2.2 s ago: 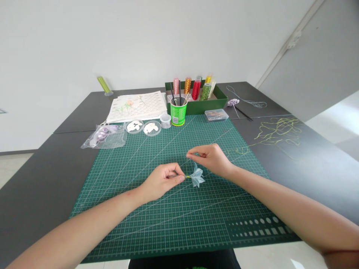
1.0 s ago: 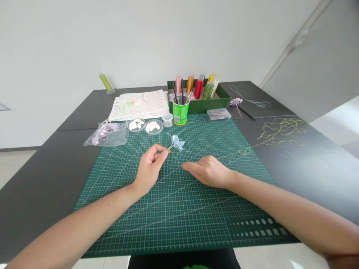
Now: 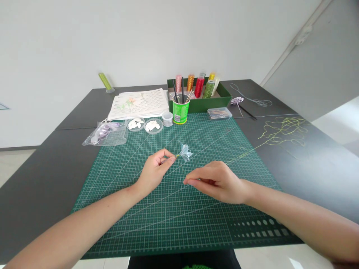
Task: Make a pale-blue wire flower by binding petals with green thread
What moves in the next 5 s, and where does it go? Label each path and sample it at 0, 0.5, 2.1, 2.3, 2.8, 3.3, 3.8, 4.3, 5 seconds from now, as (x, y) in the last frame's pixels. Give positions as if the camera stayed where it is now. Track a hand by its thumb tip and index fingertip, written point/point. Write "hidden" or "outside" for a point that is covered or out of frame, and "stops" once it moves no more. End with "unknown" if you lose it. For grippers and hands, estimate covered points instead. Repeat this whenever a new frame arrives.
pale-blue wire flower: (185, 153) (198, 179) (187, 154) (181, 148) (175, 143) (183, 155) (194, 177) (198, 184) (196, 174)
long green thread: (280, 132) (279, 136) (280, 135) (280, 135) (280, 134) (275, 135) stops
left hand: (177, 157)/(173, 164) (189, 177)/(184, 184) (178, 164)/(177, 167) (173, 158)/(172, 162) (168, 151)/(167, 156) (176, 160)/(173, 166) (185, 177)/(180, 184) (189, 185)/(183, 189) (184, 177)/(179, 184)
right hand: (189, 183)/(184, 185) (192, 165)/(184, 164) (184, 165)/(185, 170) (185, 168)/(182, 170) (186, 173)/(183, 174) (191, 176)/(185, 177) (191, 163)/(185, 164) (189, 164)/(183, 165) (188, 164)/(184, 167)

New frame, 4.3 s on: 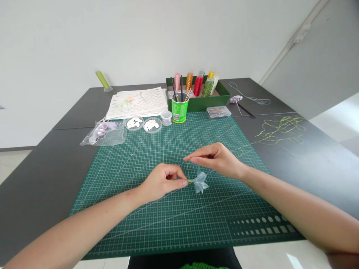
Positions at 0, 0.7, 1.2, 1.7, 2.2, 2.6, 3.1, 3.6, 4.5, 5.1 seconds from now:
pale-blue wire flower: (199, 182) (196, 172) (190, 157) (185, 152) (179, 146) (181, 145) (181, 144) (180, 143) (187, 155) (199, 179)
long green thread: (278, 131) (279, 130) (280, 129) (279, 130) (278, 131) (283, 128) (285, 128) (289, 124) (286, 125) (283, 130)
left hand: (190, 183)/(183, 188) (185, 175)/(179, 181) (178, 164)/(177, 169) (177, 157)/(176, 162) (173, 154)/(172, 158) (175, 152)/(175, 156) (174, 151)/(173, 154) (172, 150)/(171, 154) (180, 160)/(175, 166) (189, 179)/(184, 186)
right hand: (189, 161)/(183, 162) (188, 161)/(184, 164) (190, 168)/(185, 175) (189, 170)/(176, 171) (197, 142)/(196, 145) (188, 163)/(177, 149) (188, 164)/(181, 168) (188, 169)/(180, 171) (199, 171)/(187, 172) (198, 157)/(193, 159)

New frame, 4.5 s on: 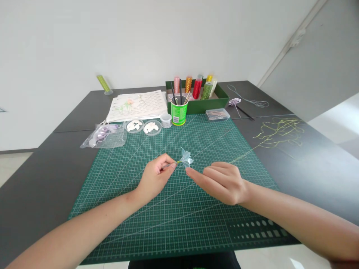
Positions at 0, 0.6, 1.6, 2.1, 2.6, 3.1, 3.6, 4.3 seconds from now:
pale-blue wire flower: (185, 159) (197, 183) (182, 155) (178, 148) (178, 149) (188, 163) (197, 182) (201, 186)
long green thread: (277, 133) (275, 137) (275, 136) (273, 135) (271, 134) (268, 136) (268, 137) (272, 137)
left hand: (178, 164)/(174, 171) (187, 183)/(182, 190) (172, 161)/(169, 168) (169, 156)/(167, 163) (170, 156)/(168, 163) (179, 170)/(176, 176) (187, 183)/(182, 190) (189, 188)/(182, 193)
right hand: (197, 176)/(184, 177) (195, 162)/(191, 164) (187, 162)/(187, 166) (189, 176)/(185, 175) (192, 180)/(185, 179) (194, 174)/(189, 174) (193, 162)/(192, 163) (189, 156)/(189, 158)

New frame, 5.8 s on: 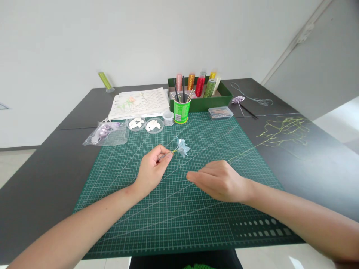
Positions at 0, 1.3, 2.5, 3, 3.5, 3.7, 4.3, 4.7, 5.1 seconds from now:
pale-blue wire flower: (181, 147) (202, 185) (189, 153) (184, 147) (184, 149) (186, 154) (193, 172) (199, 179) (206, 183)
long green thread: (282, 132) (279, 135) (281, 135) (280, 134) (280, 134) (279, 134) (275, 136) (276, 137) (278, 137)
left hand: (172, 154)/(170, 161) (191, 186)/(184, 192) (177, 160)/(174, 168) (173, 154)/(171, 163) (174, 155)/(172, 162) (177, 158)/(175, 165) (185, 172)/(184, 178) (188, 178)/(188, 185) (193, 185)/(194, 188)
right hand: (194, 179)/(192, 181) (200, 160)/(197, 161) (192, 165)/(193, 170) (193, 174)/(193, 179) (198, 175)/(196, 180) (199, 175)/(196, 179) (202, 169)/(197, 168) (201, 160)/(200, 162) (198, 159)/(197, 160)

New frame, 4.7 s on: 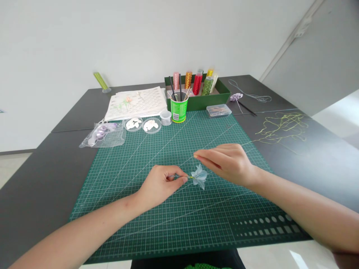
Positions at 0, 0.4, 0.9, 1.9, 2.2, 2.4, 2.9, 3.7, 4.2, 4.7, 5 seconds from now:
pale-blue wire flower: (198, 177) (205, 181) (208, 185) (178, 144) (180, 145) (182, 150) (190, 168) (203, 186) (207, 184) (186, 148) (183, 145)
left hand: (187, 177)/(187, 183) (192, 183)/(192, 186) (193, 187)/(197, 190) (172, 155)/(168, 162) (171, 154)/(168, 163) (173, 156)/(170, 164) (182, 170)/(179, 177) (190, 186)/(183, 191) (192, 185)/(184, 191) (174, 156)/(171, 165) (172, 153)/(170, 161)
right hand: (199, 157)/(198, 159) (196, 156)/(195, 157) (192, 158)/(192, 160) (193, 167)/(190, 168) (197, 169)/(196, 173) (200, 171)/(196, 176) (201, 169)/(197, 169) (199, 159)/(198, 162) (192, 163)/(195, 169) (192, 169)/(193, 173) (195, 174)/(198, 180)

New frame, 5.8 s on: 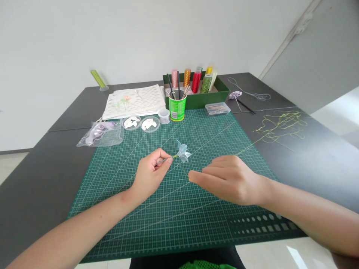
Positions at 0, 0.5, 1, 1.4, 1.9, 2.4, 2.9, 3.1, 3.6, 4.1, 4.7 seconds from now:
pale-blue wire flower: (182, 153) (193, 178) (199, 188) (201, 187) (189, 160) (181, 149) (186, 156) (192, 166) (202, 186) (204, 188) (195, 166)
left hand: (172, 159)/(170, 166) (182, 177)/(178, 183) (185, 188)/(178, 194) (186, 188)/(179, 194) (174, 168)/(171, 177) (168, 157)/(167, 167) (176, 161)/(172, 169) (182, 169)/(177, 177) (190, 188)/(183, 194) (189, 189)/(184, 196) (182, 171)/(179, 178)
right hand: (201, 179)/(193, 179) (206, 171)/(197, 171) (203, 156)/(197, 162) (195, 157)/(197, 162) (191, 171)/(190, 175) (191, 181)/(196, 189) (195, 189)/(191, 192) (202, 183)/(195, 191) (197, 158)/(189, 163) (191, 161)/(184, 162) (187, 171)/(186, 175)

